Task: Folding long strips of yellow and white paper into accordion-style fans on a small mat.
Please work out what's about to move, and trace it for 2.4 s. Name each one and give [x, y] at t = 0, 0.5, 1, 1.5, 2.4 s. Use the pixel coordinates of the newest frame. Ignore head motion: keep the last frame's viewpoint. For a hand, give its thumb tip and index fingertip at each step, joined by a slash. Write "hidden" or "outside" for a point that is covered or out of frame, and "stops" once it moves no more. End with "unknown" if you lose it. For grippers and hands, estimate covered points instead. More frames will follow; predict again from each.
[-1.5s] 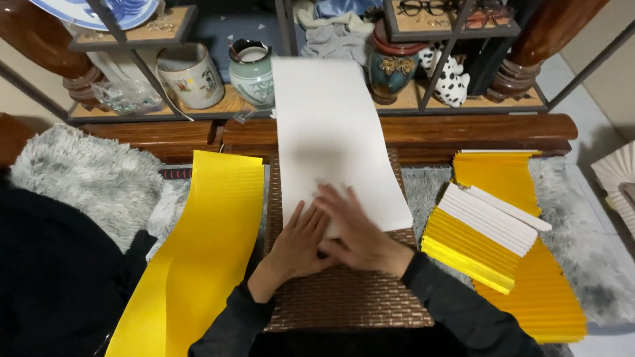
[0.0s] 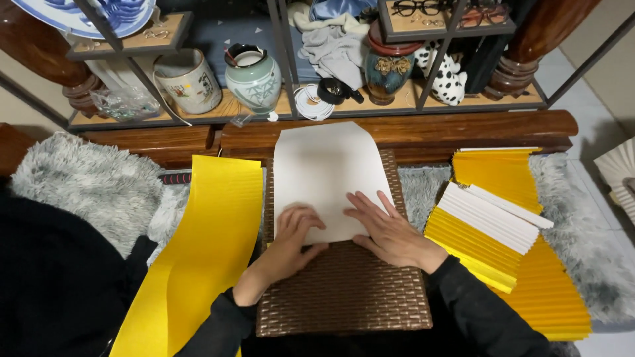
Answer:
left hand: [330, 250]/[327, 225] [325, 238]/[319, 232] [326, 224]/[314, 223] [326, 214]/[324, 184] [380, 271]/[385, 209]
right hand: [349, 240]/[343, 215] [350, 237]/[350, 234] [349, 220]/[350, 220] [343, 213]/[333, 196] [340, 253]/[338, 210]

